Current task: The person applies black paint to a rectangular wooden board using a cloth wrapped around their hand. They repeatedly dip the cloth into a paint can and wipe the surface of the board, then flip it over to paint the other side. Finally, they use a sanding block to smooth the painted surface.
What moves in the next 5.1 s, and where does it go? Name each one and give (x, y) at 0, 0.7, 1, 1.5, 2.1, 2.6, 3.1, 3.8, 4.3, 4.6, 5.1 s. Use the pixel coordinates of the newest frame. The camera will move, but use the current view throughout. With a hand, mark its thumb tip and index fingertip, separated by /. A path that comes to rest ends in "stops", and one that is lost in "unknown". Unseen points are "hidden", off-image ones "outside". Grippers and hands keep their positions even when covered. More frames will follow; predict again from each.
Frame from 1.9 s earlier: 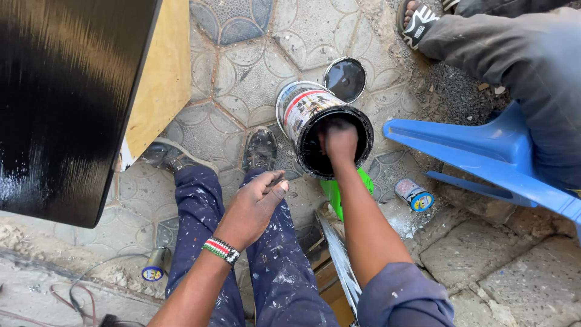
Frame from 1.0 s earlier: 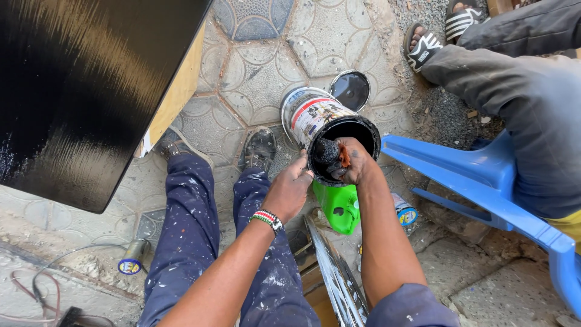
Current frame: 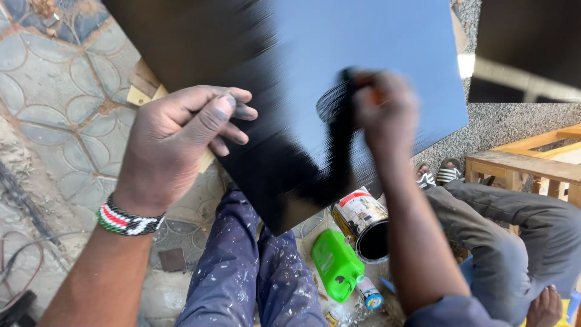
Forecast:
paint-soaked orange cloth pad: (360, 88) (409, 70) (261, 165) (275, 166) (483, 62) (290, 138) (187, 190) (291, 116) (164, 169) (455, 16) (140, 191)
left hand: (228, 102)/(249, 100) (241, 49)/(258, 48) (275, 45)/(291, 39) (269, 70)/(286, 65) (269, 104)/(287, 96) (172, 58)/(199, 54) (125, 47)/(157, 50) (143, 51)/(177, 50) (90, 42)/(125, 37) (102, 58)/(118, 46) (93, 86)/(124, 67)
right hand: (369, 95)/(355, 75) (415, 74)/(414, 65) (269, 176)/(251, 157) (267, 184)/(278, 188) (488, 60)/(497, 61) (294, 149)/(292, 141) (197, 199)/(191, 191) (302, 123)/(305, 123) (165, 180)/(161, 165) (459, 7)/(466, 14) (147, 196)/(146, 177)

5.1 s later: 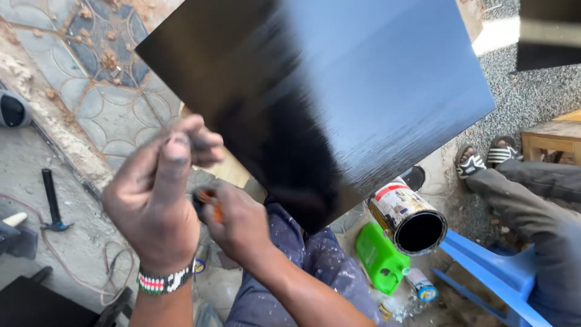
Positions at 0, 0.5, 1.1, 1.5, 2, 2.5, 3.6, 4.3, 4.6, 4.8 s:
paint-soaked orange cloth pad: (206, 203) (415, 250) (390, 221) (393, 223) (401, 235) (403, 236) outside outside outside outside
left hand: (179, 142)/(192, 121) (400, 273)/(401, 263) (392, 269)/(383, 253) (393, 265)/(385, 249) (391, 254)/(384, 235) (386, 249)/(381, 231) outside outside outside outside
right hand: (211, 206)/(209, 191) (422, 253)/(425, 244) (399, 216)/(395, 217) (401, 218)/(396, 221) (405, 231)/(412, 234) (407, 230)/(414, 236) (38, 320)/(30, 318) outside outside outside

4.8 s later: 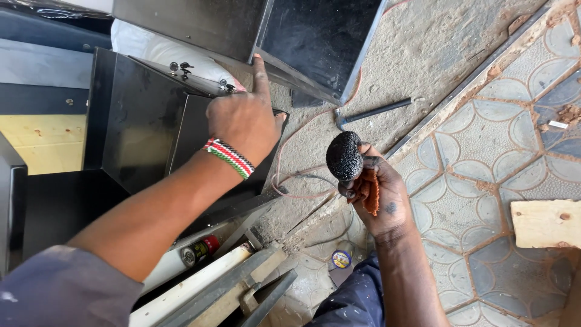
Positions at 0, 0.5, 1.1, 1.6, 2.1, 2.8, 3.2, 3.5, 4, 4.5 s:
paint-soaked orange cloth pad: (350, 161) (480, 272) outside outside outside outside outside outside outside outside
left hand: (288, 118)/(258, 56) (419, 246)/(418, 251) outside outside outside unknown
right hand: (364, 163)/(359, 154) (489, 270)/(483, 272) outside outside outside outside outside outside outside outside

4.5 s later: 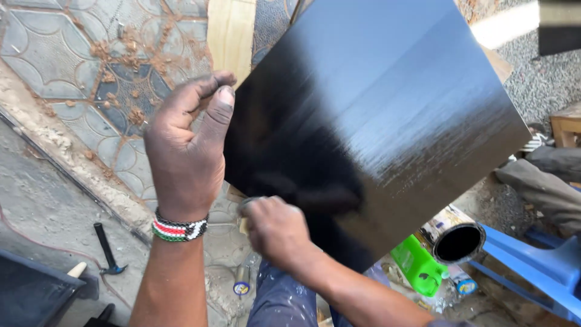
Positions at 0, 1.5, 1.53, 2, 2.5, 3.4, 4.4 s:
paint-soaked orange cloth pad: (247, 208) (451, 239) (448, 237) (430, 231) (442, 236) (464, 250) (336, 87)
left hand: (225, 91)/(231, 79) (462, 287)/(453, 274) (461, 286)/(452, 272) (456, 271)/(445, 255) (444, 256)/(434, 239) (450, 261)/(442, 247) (176, 122)/(183, 108)
right hand: (270, 205)/(266, 209) (452, 247)/(453, 238) (450, 242)/(451, 233) (440, 224)/(432, 223) (446, 230)/(449, 237) (464, 255)/(461, 247) (335, 100)/(326, 91)

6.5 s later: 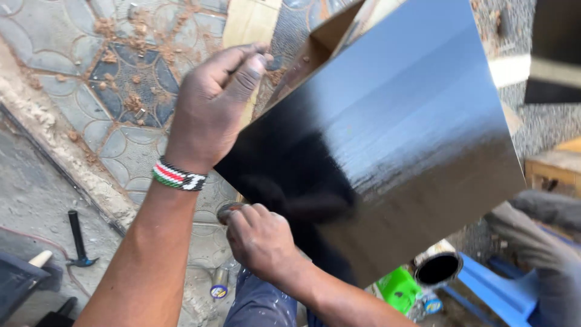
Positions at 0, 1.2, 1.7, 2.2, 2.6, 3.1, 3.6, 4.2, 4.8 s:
paint-soaked orange cloth pad: (229, 213) (438, 309) (418, 260) (409, 255) (418, 263) (421, 270) (459, 286) (387, 110) (275, 159)
left hand: (259, 62)/(268, 48) outside/(449, 322) (426, 302)/(420, 283) (429, 296)/(420, 275) (418, 286)/(411, 266) (411, 285)/(407, 265) (441, 318)/(438, 303) (229, 153)/(242, 132) (214, 94)/(245, 107)
right hand: (255, 213)/(253, 213) (442, 310)/(440, 300) (423, 259)/(423, 253) (418, 251)/(412, 252) (421, 261)/(421, 261) (422, 269)/(424, 270) (457, 291)/(457, 290) (396, 107)/(399, 104) (290, 164)/(285, 155)

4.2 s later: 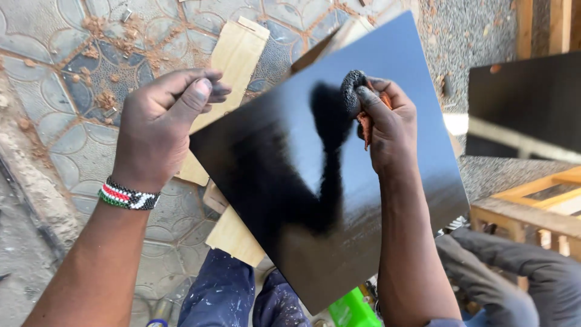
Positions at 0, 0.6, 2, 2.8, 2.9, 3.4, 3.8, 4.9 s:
paint-soaked orange cloth pad: (355, 96) (249, 138) (198, 156) (277, 114) (405, 47) (179, 132) (452, 15) (452, 93)
left hand: (210, 89)/(224, 80) (202, 47)/(228, 80) (203, 3)/(230, 39) outside outside outside (216, 29)/(245, 49) (355, 145)/(363, 149)
right hand: (363, 94)/(365, 92) (264, 144)/(259, 136) (205, 171)/(199, 159) (307, 117)/(293, 126) (392, 52)/(390, 53) (181, 146)/(178, 137) (458, 11)/(468, 8) (453, 85)/(454, 83)

